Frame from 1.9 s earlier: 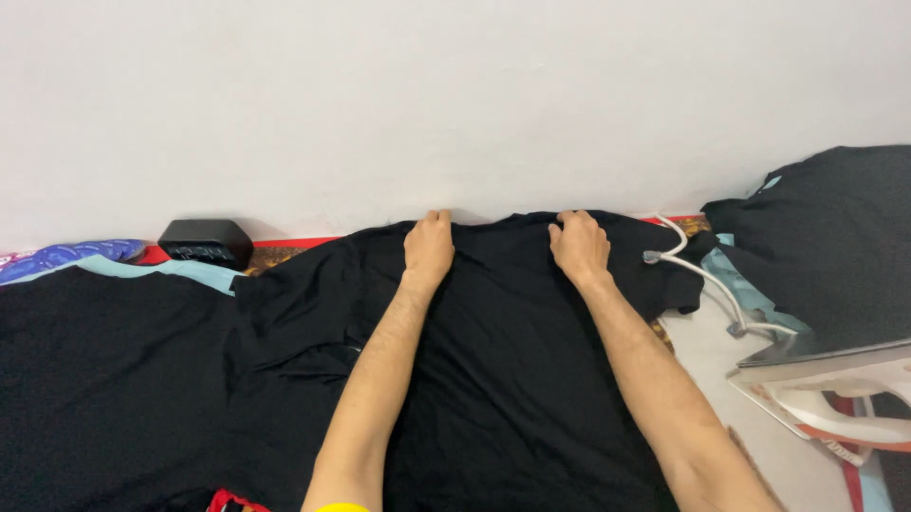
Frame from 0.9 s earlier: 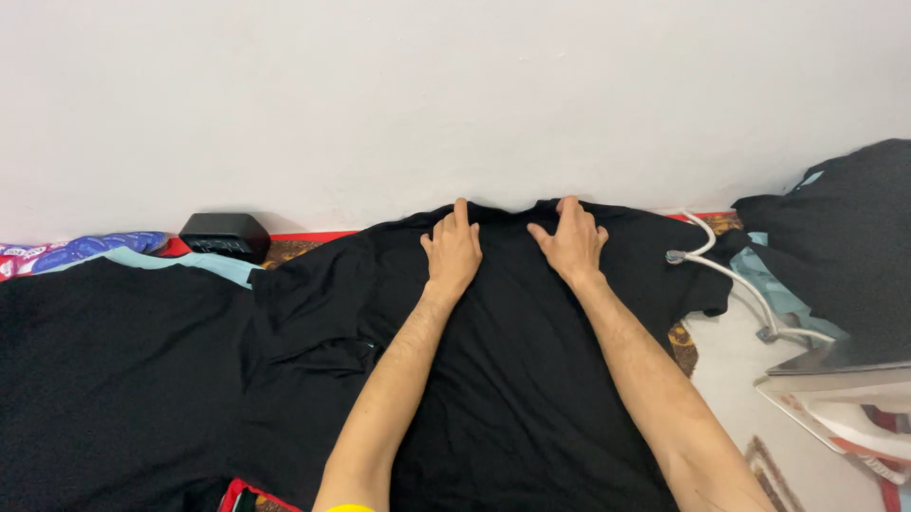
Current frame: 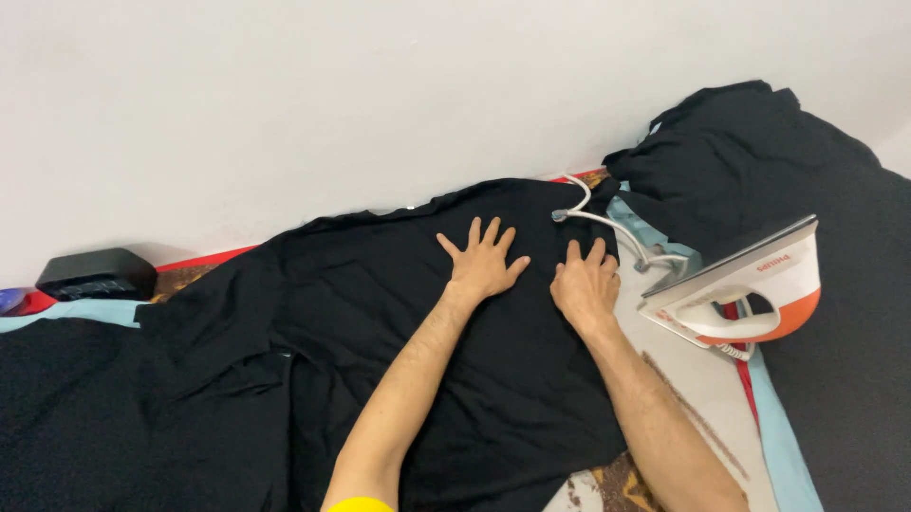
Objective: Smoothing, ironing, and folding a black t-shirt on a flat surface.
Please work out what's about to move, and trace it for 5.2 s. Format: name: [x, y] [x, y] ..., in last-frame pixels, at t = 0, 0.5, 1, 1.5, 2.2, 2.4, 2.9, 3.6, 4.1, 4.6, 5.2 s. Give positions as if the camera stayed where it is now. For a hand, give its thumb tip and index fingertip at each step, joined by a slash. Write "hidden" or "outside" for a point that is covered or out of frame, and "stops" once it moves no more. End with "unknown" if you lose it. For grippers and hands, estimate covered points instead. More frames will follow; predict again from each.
black t-shirt: [455, 356] [444, 359] [455, 345] [455, 350] [441, 357] [443, 361] [445, 365] [448, 378] [461, 385] [466, 389] [466, 402]
left hand: [526, 259]/[512, 233] [513, 266]/[498, 242] [511, 271]/[500, 245] [438, 269]/[418, 244] [295, 365]/[283, 366] [261, 355]/[258, 369] [302, 476]/[269, 434] outside outside outside [163, 374]/[154, 397]
right hand: [562, 268]/[575, 245] [583, 244]/[593, 224] [606, 222]/[601, 214] [502, 251]/[514, 225] [563, 323]/[582, 324] [575, 306]/[591, 304] [604, 393]/[586, 379] [634, 449]/[598, 391] [677, 469]/[635, 409] [696, 481]/[655, 422] [557, 395]/[559, 360]

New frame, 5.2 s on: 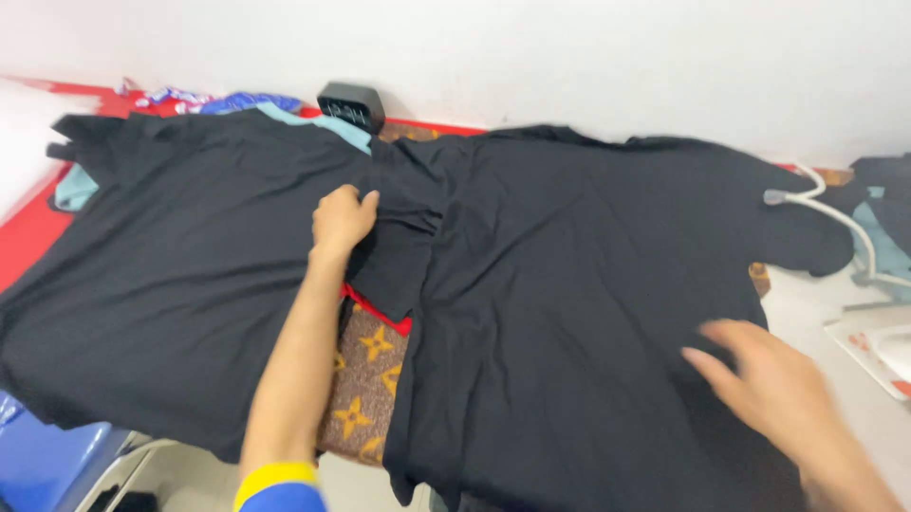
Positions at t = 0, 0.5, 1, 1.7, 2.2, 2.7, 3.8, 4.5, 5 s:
black t-shirt: [591, 327] [592, 309] [595, 292] [568, 324] [583, 312] stops
white and orange iron: [877, 348] [877, 348] [877, 348] [877, 348] outside [882, 229] [737, 241] [718, 271] [651, 213]
left hand: [374, 194]/[360, 210] [372, 184]/[356, 175] [368, 162]/[377, 140] [509, 189]/[499, 165] [583, 209]/[572, 178] [584, 211]/[569, 185] [559, 206]/[543, 183] [527, 242]/[513, 211] [511, 254]/[497, 220]
right hand: [692, 357]/[707, 332] [527, 194]/[543, 169] [473, 151]/[483, 144] [622, 230]/[626, 212] outside [876, 185]/[897, 192] [717, 179]/[723, 166] [678, 220]/[677, 201] [617, 163]/[623, 147]

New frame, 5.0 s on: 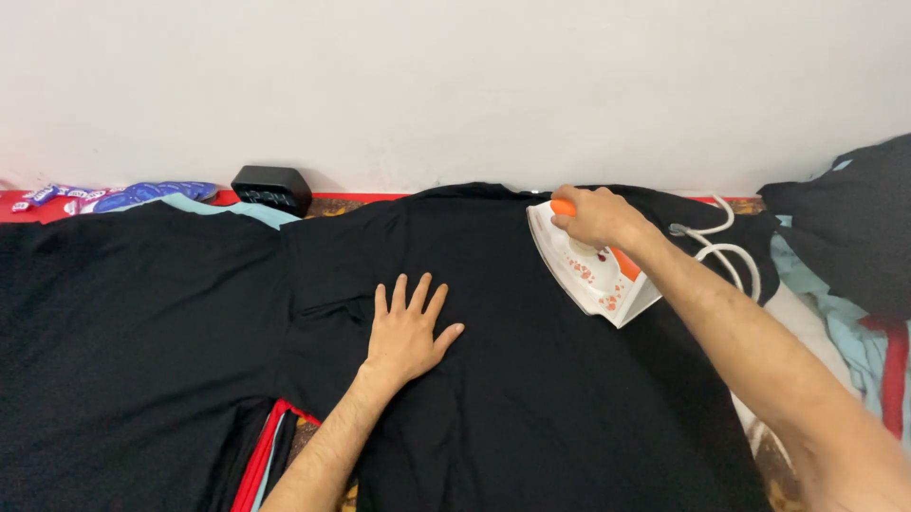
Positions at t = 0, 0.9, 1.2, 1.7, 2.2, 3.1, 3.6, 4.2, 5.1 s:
white and orange iron: [592, 262] [538, 309] [478, 256] [498, 312] [475, 301] [510, 337] [431, 316] [440, 309] [612, 320]
left hand: [462, 325]/[443, 289] [444, 315]/[417, 290] [434, 312]/[409, 291] [402, 311]/[387, 292] [364, 297]/[362, 281] [302, 284]/[312, 280] [330, 288]/[337, 280] [334, 289]/[348, 281] [417, 324]/[418, 296]
right hand: [552, 219]/[555, 200] [501, 282]/[495, 260] [441, 221]/[438, 203] [458, 294]/[449, 273] [436, 285]/[421, 256] [492, 329]/[464, 305] [405, 307]/[378, 283] [410, 298]/[389, 272] [577, 314]/[557, 282]

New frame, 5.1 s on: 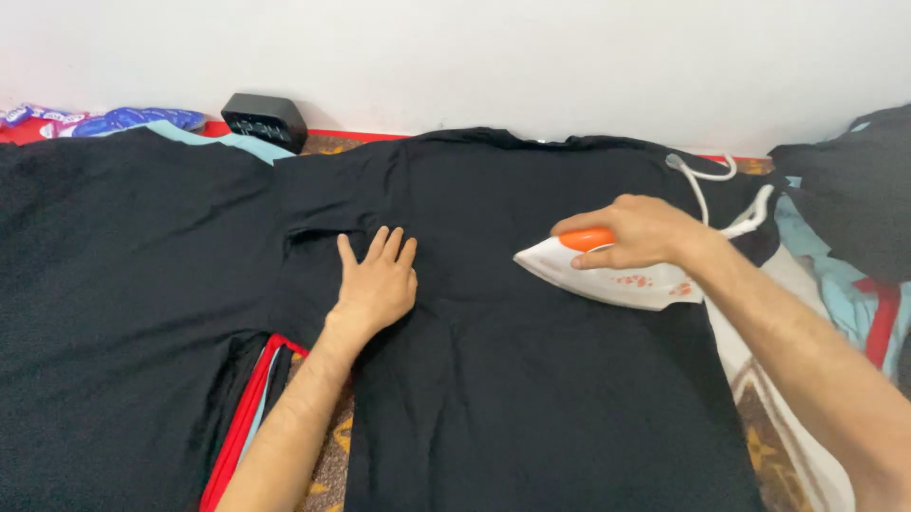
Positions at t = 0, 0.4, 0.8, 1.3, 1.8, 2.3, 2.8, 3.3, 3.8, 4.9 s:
white and orange iron: [609, 269] [609, 216] [619, 263] [641, 290] [640, 318] [569, 297] [494, 280] [490, 260] [448, 241] [500, 284]
left hand: [411, 271]/[414, 244] [471, 278]/[450, 245] [470, 281]/[449, 247] [463, 289]/[447, 255] [446, 338]/[430, 295] [417, 375]/[392, 328] [441, 446]/[427, 390] [370, 407]/[363, 382] [371, 417]/[364, 386] [354, 434]/[360, 420]
right hand: [574, 265]/[555, 234] [568, 192]/[566, 165] [588, 261]/[586, 229] [613, 301]/[617, 275] [611, 333]/[617, 299] [534, 302]/[566, 275] [455, 291]/[480, 259] [454, 259]/[493, 234] [405, 238]/[436, 212] [466, 293]/[488, 268]

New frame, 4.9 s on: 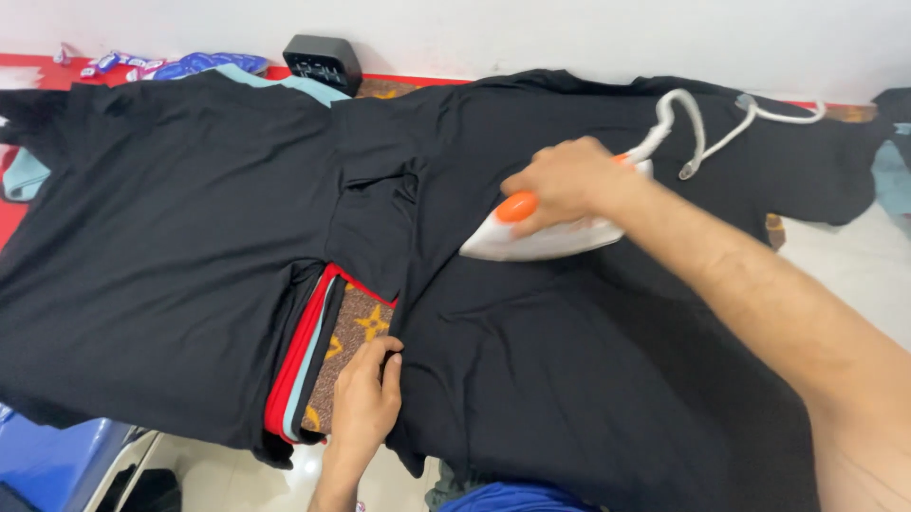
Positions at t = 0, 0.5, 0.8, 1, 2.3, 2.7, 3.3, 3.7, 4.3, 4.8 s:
white and orange iron: [544, 225] [629, 250] [690, 238] [692, 274] [745, 267] [722, 313] [681, 274] [626, 318] [589, 296] [533, 305]
left hand: [394, 359]/[400, 348] [588, 494]/[618, 427] [585, 496]/[624, 447] [583, 497]/[617, 454] outside/[732, 511] outside/[795, 472] [604, 499]/[626, 428] outside/[611, 454] [489, 446]/[478, 384] [456, 428]/[443, 371]
right hand: [508, 231]/[532, 209] [595, 259]/[612, 230] [654, 238]/[682, 214] [659, 284]/[694, 259] [706, 263]/[749, 241] [681, 316]/[710, 282] [636, 269]/[674, 234] [592, 328]/[621, 290] [552, 304]/[583, 270] [495, 318]/[527, 283]

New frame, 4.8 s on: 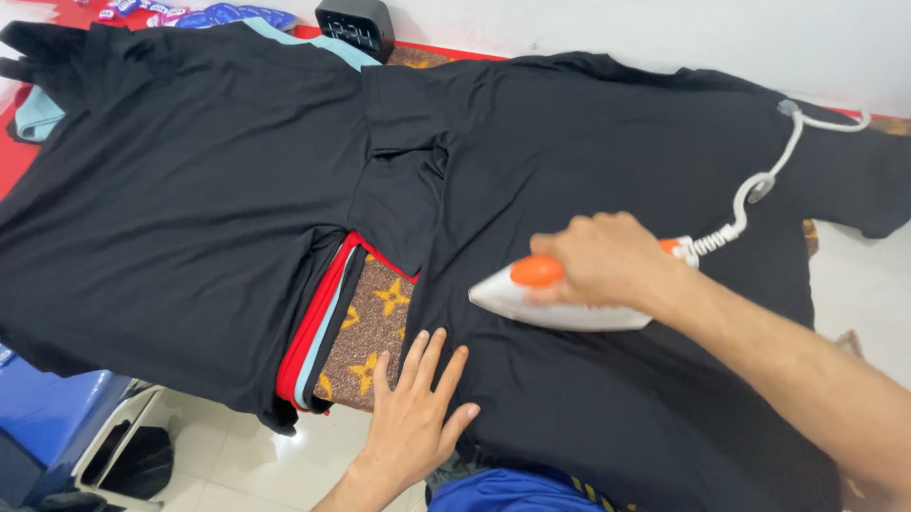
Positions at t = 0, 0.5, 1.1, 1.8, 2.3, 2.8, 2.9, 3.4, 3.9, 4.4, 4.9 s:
black t-shirt: [619, 270] [619, 270] [619, 270] [619, 270] [619, 270] [619, 270] [619, 270] [619, 270] [622, 282] [607, 276] [624, 210]
white and orange iron: [564, 290] [515, 280] [641, 245] [755, 312] outside outside outside outside outside stops
left hand: [474, 406]/[464, 349] [450, 352]/[432, 320] [436, 345]/[417, 312] [576, 268]/[573, 230] [567, 255]/[571, 209] [560, 238]/[556, 195] [536, 225]/[528, 187] [472, 190]/[448, 144] [468, 196]/[451, 152] [463, 168]/[476, 152] [471, 84]/[485, 59]
right hand: [524, 300]/[558, 267] [477, 300]/[503, 261] [590, 243]/[626, 221] [691, 323]/[703, 285] outside outside outside outside outside [778, 221]/[796, 216] [833, 116]/[866, 87]

